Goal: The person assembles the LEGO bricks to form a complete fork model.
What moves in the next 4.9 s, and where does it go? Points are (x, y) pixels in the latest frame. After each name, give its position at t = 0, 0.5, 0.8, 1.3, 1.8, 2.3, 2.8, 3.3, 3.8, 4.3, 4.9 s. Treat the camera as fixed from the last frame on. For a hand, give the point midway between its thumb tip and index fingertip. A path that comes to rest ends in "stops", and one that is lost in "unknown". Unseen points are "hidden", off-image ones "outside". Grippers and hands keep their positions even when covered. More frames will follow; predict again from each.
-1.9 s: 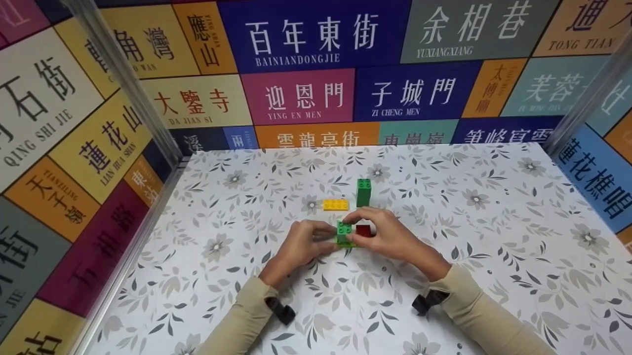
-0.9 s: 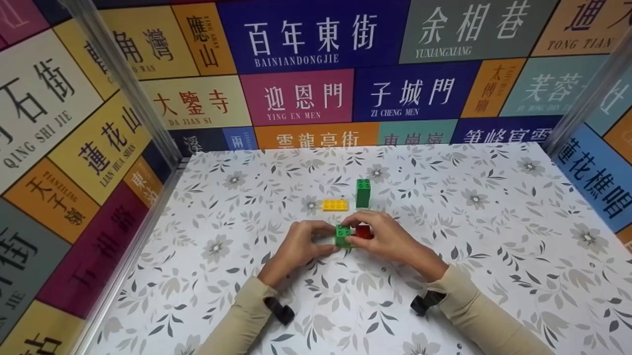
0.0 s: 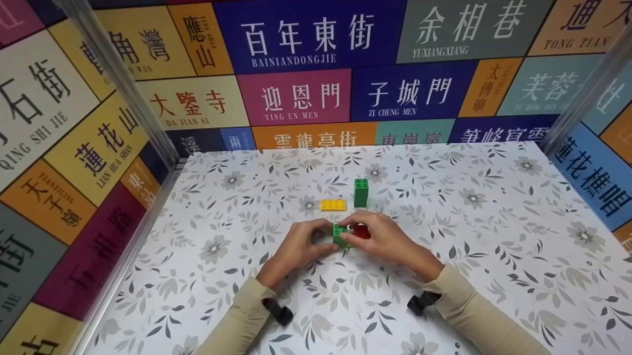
right hand: (346, 227) (346, 226) (345, 226) (345, 226) (344, 228) (345, 229) (345, 230) (346, 229) (352, 224) (383, 233) (385, 235)

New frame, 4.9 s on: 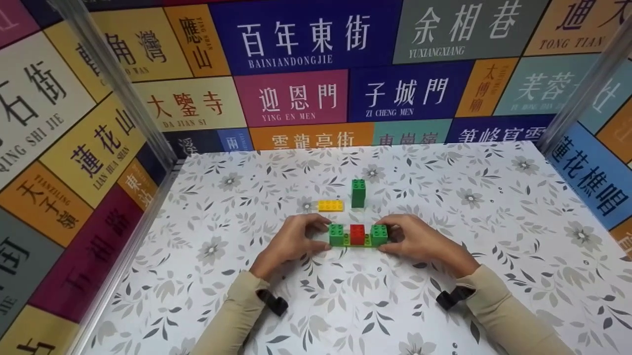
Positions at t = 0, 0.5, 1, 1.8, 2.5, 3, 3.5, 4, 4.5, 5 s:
small green square LEGO brick: (337, 234) (337, 234) (337, 234) (336, 229) (344, 206) (344, 205) (341, 210) (338, 215) (338, 219) (338, 223)
lime LEGO plate with red and green bricks: (357, 237) (357, 237) (358, 237) (357, 232) (367, 212) (367, 212) (363, 214) (361, 217) (359, 221) (359, 224)
flat yellow LEGO plate: (331, 206) (331, 206) (330, 205) (332, 209) (354, 232) (359, 234) stops
left hand: (336, 230) (325, 203) (334, 198) (332, 205) (353, 228) (356, 224) (343, 213) (342, 216) (341, 220) (341, 225)
right hand: (382, 235) (381, 236) (381, 236) (382, 233) (394, 212) (394, 211) (391, 214) (389, 214) (387, 217) (387, 221)

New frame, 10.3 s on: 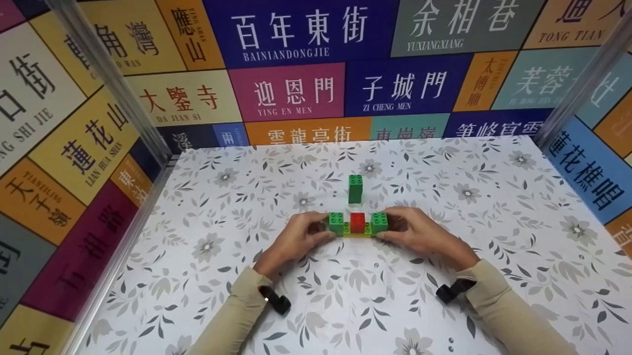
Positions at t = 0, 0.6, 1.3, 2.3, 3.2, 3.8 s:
small green square LEGO brick: (336, 222) (336, 223) (336, 223) (336, 223) (342, 209) (348, 184)
lime LEGO plate with red and green bricks: (357, 225) (357, 225) (357, 225) (356, 225) (365, 208) (372, 189)
flat yellow LEGO plate: (357, 236) (357, 236) (357, 236) (357, 236) (365, 221) (369, 203)
tall green LEGO column: (355, 188) (355, 188) (355, 188) (352, 191) (341, 196) (357, 217)
left hand: (343, 225) (340, 204) (353, 177) (357, 178) (344, 189) (360, 203)
right hand: (381, 225) (381, 225) (381, 225) (381, 225) (393, 207) (399, 191)

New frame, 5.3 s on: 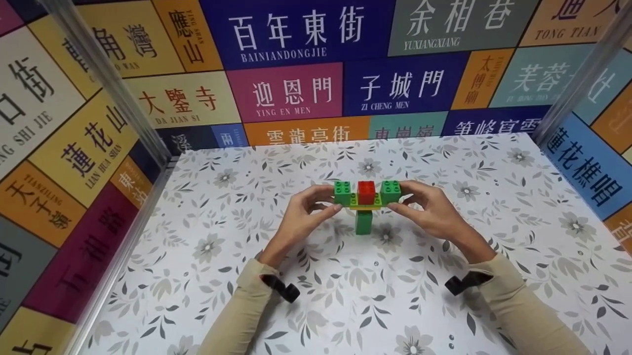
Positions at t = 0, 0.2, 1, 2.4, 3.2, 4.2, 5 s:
tall green LEGO column: (363, 222) (363, 222) (363, 222) (363, 222) (363, 222) (365, 229) (363, 235)

